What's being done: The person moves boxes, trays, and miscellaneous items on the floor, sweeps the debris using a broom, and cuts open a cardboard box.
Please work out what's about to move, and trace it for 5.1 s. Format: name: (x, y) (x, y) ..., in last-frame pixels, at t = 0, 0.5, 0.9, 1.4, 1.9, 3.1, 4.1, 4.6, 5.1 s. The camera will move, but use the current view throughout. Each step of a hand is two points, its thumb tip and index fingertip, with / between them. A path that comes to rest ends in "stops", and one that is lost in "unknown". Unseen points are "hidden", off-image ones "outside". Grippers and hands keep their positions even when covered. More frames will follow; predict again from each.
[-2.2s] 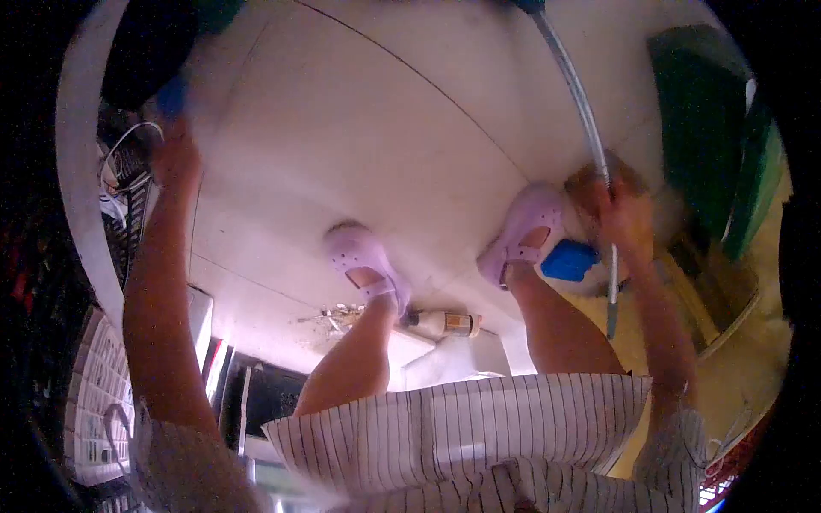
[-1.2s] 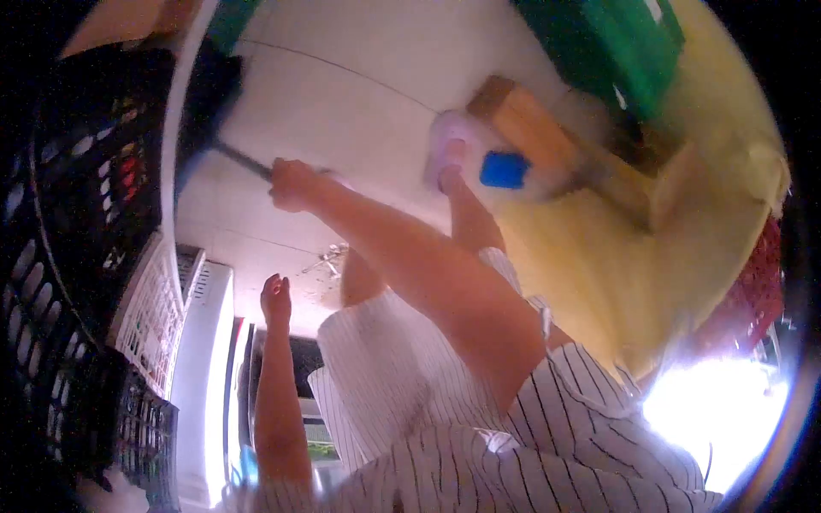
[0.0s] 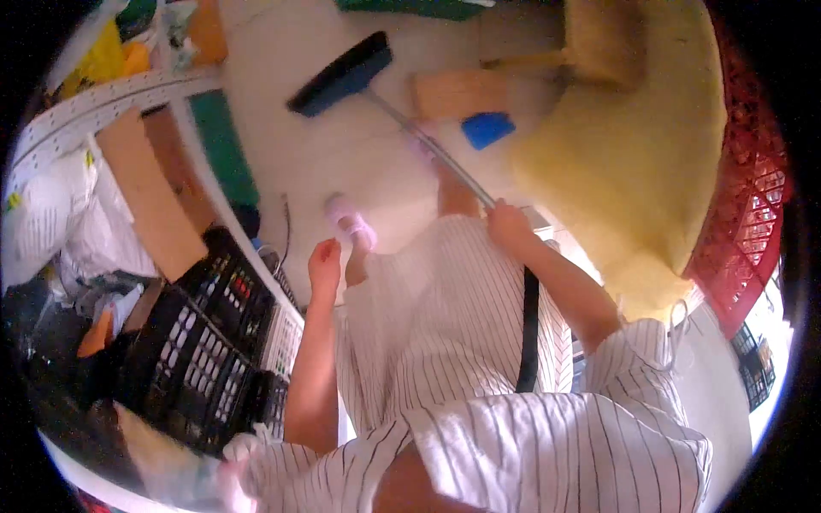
broom with dark blue head and metal handle: (413, 131) (343, 245) (336, 266) (403, 233) (314, 294) (366, 261) (362, 255) (356, 251) (313, 293)
left hand: (334, 243)/(331, 240) (299, 316)/(299, 317) (322, 328)/(322, 327) (330, 310)/(329, 308) (309, 323)/(309, 322) (301, 341)/(300, 336) (180, 403)/(161, 416) (170, 395)/(163, 402) (167, 393)/(162, 400)
right hand: (488, 210)/(498, 210) (411, 283)/(414, 275) (391, 289)/(393, 284) (462, 300)/(470, 297) (364, 311)/(363, 303) (439, 311)/(450, 306) (428, 299)/(437, 291) (425, 312)/(432, 306) (367, 321)/(370, 309)

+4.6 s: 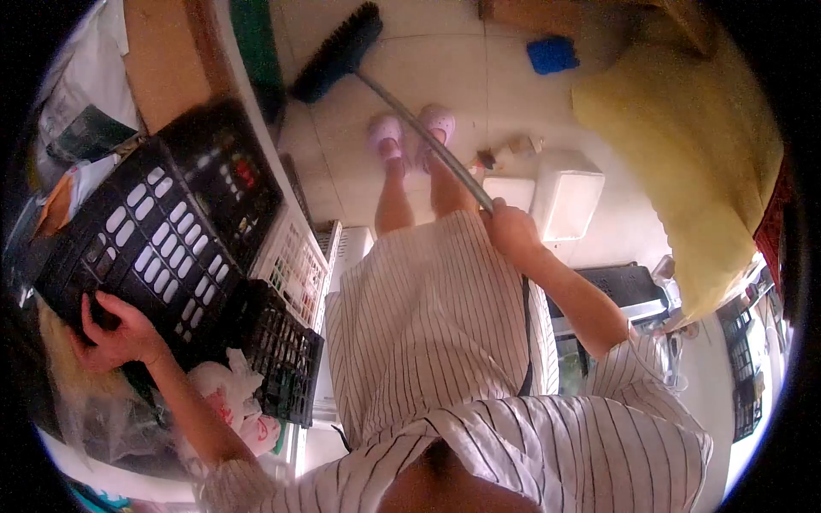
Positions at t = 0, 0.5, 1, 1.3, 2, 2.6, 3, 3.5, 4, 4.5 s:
broom with dark blue head and metal handle: (410, 122) (342, 168) (439, 133) (504, 187) (404, 146) (505, 180) (561, 135) (553, 154) (556, 139) (559, 142)
left hand: (97, 284)/(86, 296) (95, 281)/(88, 293) (80, 277)/(78, 288) (81, 273)/(78, 282) (96, 280)/(85, 283) (109, 308)/(93, 318) (158, 246)/(115, 249) (414, 131)/(401, 99) outside outside
right hand: (492, 214)/(500, 211) (411, 217)/(416, 204) (500, 232)/(509, 226) (537, 289)/(545, 290) (481, 261)/(482, 259) (531, 332)/(526, 337) (570, 265)/(564, 271) (591, 263)/(596, 262) (620, 264)/(623, 265) (737, 297)/(744, 291)

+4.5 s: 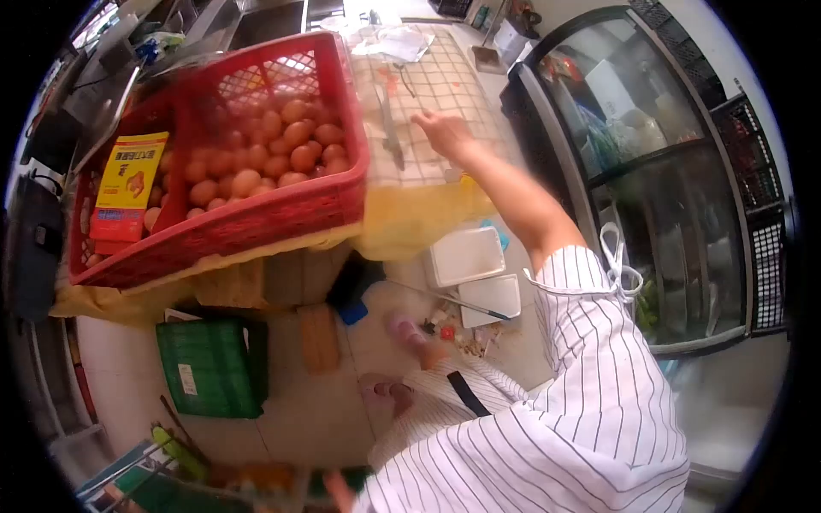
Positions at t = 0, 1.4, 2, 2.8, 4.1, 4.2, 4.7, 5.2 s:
small brown cardboard box: (318, 337) (318, 337) (318, 337) (321, 331) (322, 334) (324, 336) (320, 366) (324, 366)
knife: (390, 128) (416, 206) (341, 317) (344, 360) (336, 333) (338, 338) (329, 376) (350, 407)
left hand: (333, 455)/(330, 455) (348, 432)/(341, 431) (342, 446)/(336, 444) (329, 445)/(324, 444) (329, 440)/(325, 438) (330, 440)/(326, 439) (313, 412)/(306, 411) (312, 392)/(301, 388)
right hand: (430, 128)/(416, 121) (438, 208)/(432, 205) (340, 325)/(343, 323) (339, 359)/(341, 358) (330, 335)/(333, 335) (332, 342)/(334, 341) (322, 383)/(326, 377) (339, 400)/(341, 402)

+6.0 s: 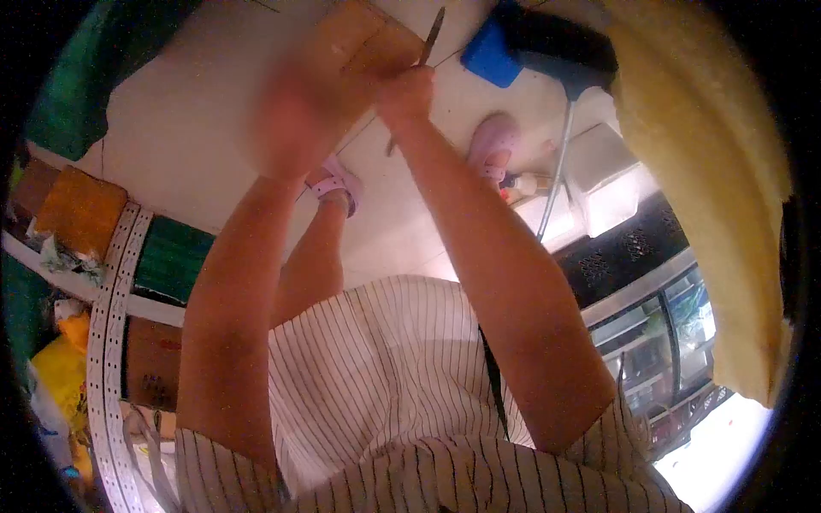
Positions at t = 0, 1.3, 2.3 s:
small brown cardboard box: (353, 64) (372, 120) outside
knife: (417, 80) (442, 120) (762, 365)
left hand: (310, 104)/(283, 60) (312, 166)/(303, 155) outside
right hand: (367, 71)/(416, 73) (421, 131)/(440, 121) (758, 368)/(761, 358)

